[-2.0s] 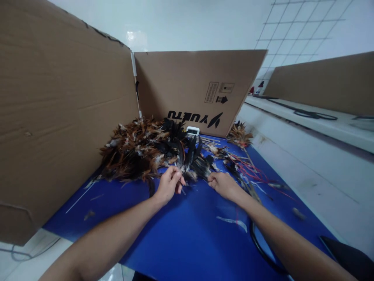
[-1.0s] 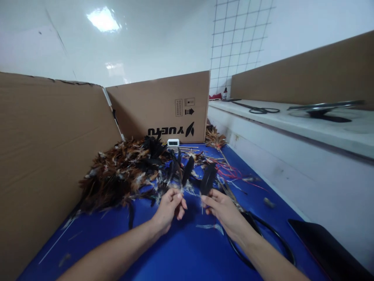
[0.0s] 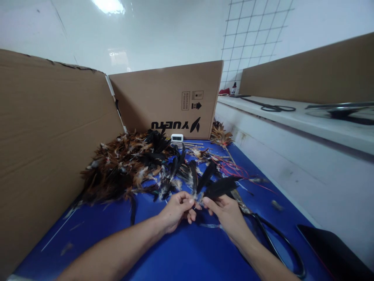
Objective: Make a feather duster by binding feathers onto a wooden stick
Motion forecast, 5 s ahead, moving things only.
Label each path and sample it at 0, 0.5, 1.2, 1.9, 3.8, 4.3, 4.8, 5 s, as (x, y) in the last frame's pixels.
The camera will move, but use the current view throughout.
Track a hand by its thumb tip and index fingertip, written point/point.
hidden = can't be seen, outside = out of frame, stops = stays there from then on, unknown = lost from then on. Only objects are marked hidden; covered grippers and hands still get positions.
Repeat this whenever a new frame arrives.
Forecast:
bunch of black feathers: (200, 180) (205, 185) (216, 189) (215, 189) hidden (183, 189) (188, 187) (189, 188)
clump of brown feathers: hidden hidden hidden hidden (125, 140) (126, 122) (138, 135) (140, 145)
left hand: (197, 199)/(193, 203) (199, 201)/(195, 205) (200, 204)/(197, 207) (200, 206)/(203, 216) unknown
right hand: (203, 197)/(205, 201) (202, 198)/(205, 203) (202, 200)/(208, 205) (202, 203)/(207, 201) (131, 142)/(133, 142) (138, 124)/(141, 123) (153, 135)/(153, 130) (157, 137)/(156, 131)

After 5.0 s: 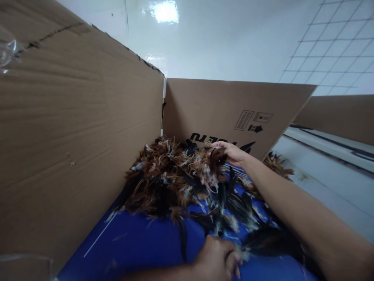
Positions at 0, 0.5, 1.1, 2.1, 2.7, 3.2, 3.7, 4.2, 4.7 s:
bunch of black feathers: (268, 242) (268, 245) (273, 250) (284, 266) (288, 268) (291, 274) outside outside outside
clump of brown feathers: (210, 164) (208, 181) stops
white string: hidden hidden (212, 161) hidden (241, 124) (333, 144) (299, 222) stops
white string: hidden (205, 201) (205, 201) (205, 201) (205, 201) (205, 201) (205, 201) (198, 200) (230, 193)
left hand: (237, 257)/(246, 270) (238, 257)/(247, 272) (238, 260)/(247, 275) (242, 270)/outside (244, 268)/outside (247, 271)/outside (247, 274)/outside outside outside
right hand: (216, 154)/(213, 147) (206, 165)/(208, 164) (218, 159)/(223, 163) (199, 174)/(196, 175) (240, 114)/(239, 123) (355, 140)/(351, 142) (347, 231)/(328, 220) (200, 204)/(204, 208) (235, 188)/(240, 194)

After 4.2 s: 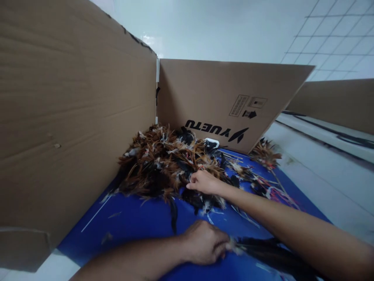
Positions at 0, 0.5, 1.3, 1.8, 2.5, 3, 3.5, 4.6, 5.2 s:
bunch of black feathers: (266, 252) (270, 255) (276, 268) (278, 267) (287, 273) (239, 196) (207, 173) (194, 153) (188, 150)
white string: (189, 182) (218, 173) hidden hidden (313, 228) stops
left hand: (228, 248)/(229, 256) (228, 249)/(230, 256) (230, 253)/(230, 261) (233, 253)/(232, 263) (237, 256)/(233, 267) (223, 219)/(221, 225) (204, 198)/(202, 201) (194, 179)/(197, 181) (186, 174)/(190, 176)
right hand: (190, 185)/(194, 189) (222, 168)/(227, 173) outside (293, 209)/(288, 205) (210, 176)/(212, 179) (259, 206)/(255, 203) (263, 221)/(261, 218) (234, 210)/(236, 211) (211, 205)/(205, 203)

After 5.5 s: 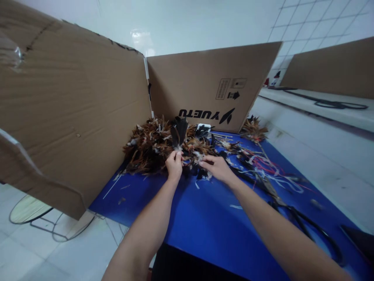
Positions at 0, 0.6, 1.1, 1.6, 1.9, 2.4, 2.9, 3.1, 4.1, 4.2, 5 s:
bunch of black feathers: (179, 133) (192, 139) (175, 134) (176, 134) (177, 134) (184, 135) (194, 138) (194, 138) (193, 139) (193, 139) (194, 142)
dark feather: hidden hidden hidden (197, 168) (205, 171) (226, 175) (244, 174) (241, 177) (231, 181) (230, 181) (233, 190)
left hand: (180, 152)/(183, 154) (188, 157)/(190, 160) (176, 152)/(178, 154) (177, 152)/(180, 154) (178, 152)/(181, 154) (187, 152)/(188, 156) (194, 157)/(194, 161) stops
right hand: (200, 162)/(199, 165) (206, 175)/(203, 171) (201, 170)/(196, 171) (192, 170)/(193, 171) (201, 163)/(203, 166) (209, 167)/(207, 161) (214, 167)/(211, 163) (212, 168)/(209, 162) (206, 166)/(206, 162) (207, 166)/(207, 161) (212, 161)/(211, 161)

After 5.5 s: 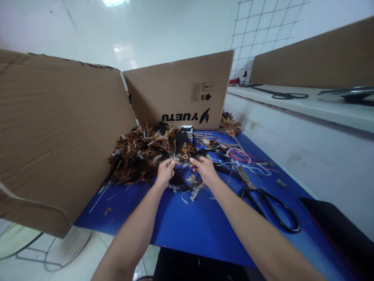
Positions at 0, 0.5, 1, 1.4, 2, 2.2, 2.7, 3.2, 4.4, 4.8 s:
bunch of black feathers: (177, 144) (174, 141) (186, 147) (188, 149) (188, 150) (188, 151) (188, 150) (193, 153) stops
left hand: (177, 161)/(177, 164) (175, 158)/(176, 162) (182, 164)/(183, 168) (183, 167)/(185, 170) (183, 167)/(186, 170) (184, 167)/(186, 171) (184, 166)/(185, 170) (185, 165)/(185, 173) (187, 169)/(187, 174) (185, 169)/(186, 175)
right hand: (189, 159)/(192, 161) (187, 159)/(190, 161) (188, 158)/(190, 161) (191, 156)/(192, 159) (189, 159)/(189, 160) (189, 160)/(189, 161) (188, 161)/(189, 160) (182, 165)/(185, 169) stops

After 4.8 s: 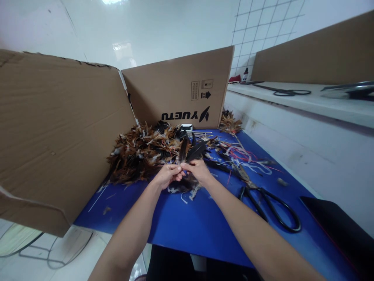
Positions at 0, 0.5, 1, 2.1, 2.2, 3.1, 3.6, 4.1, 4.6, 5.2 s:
bunch of black feathers: (191, 152) (176, 142) (166, 139) (167, 140) (168, 140) (198, 154) (200, 155) (204, 157) (203, 160) (207, 157)
slender black feather: hidden hidden hidden (191, 170) (193, 169) (213, 166) (213, 166) (220, 166) hidden hidden
left hand: (183, 168)/(185, 174) (174, 159)/(176, 162) (169, 156)/(170, 157) (169, 156)/(171, 158) (171, 156)/(173, 159) (192, 169)/(192, 177) (192, 170)/(192, 179) (194, 171)/(194, 180) (197, 175)/(196, 184) (197, 175)/(195, 186)
right hand: (181, 164)/(184, 170) (179, 167)/(180, 170) (182, 174)/(182, 177) (190, 163)/(186, 157) (191, 163)/(186, 158) (202, 164)/(203, 163) (202, 165)/(203, 164) (194, 170)/(197, 175) (195, 171)/(198, 180) (196, 168)/(202, 179)

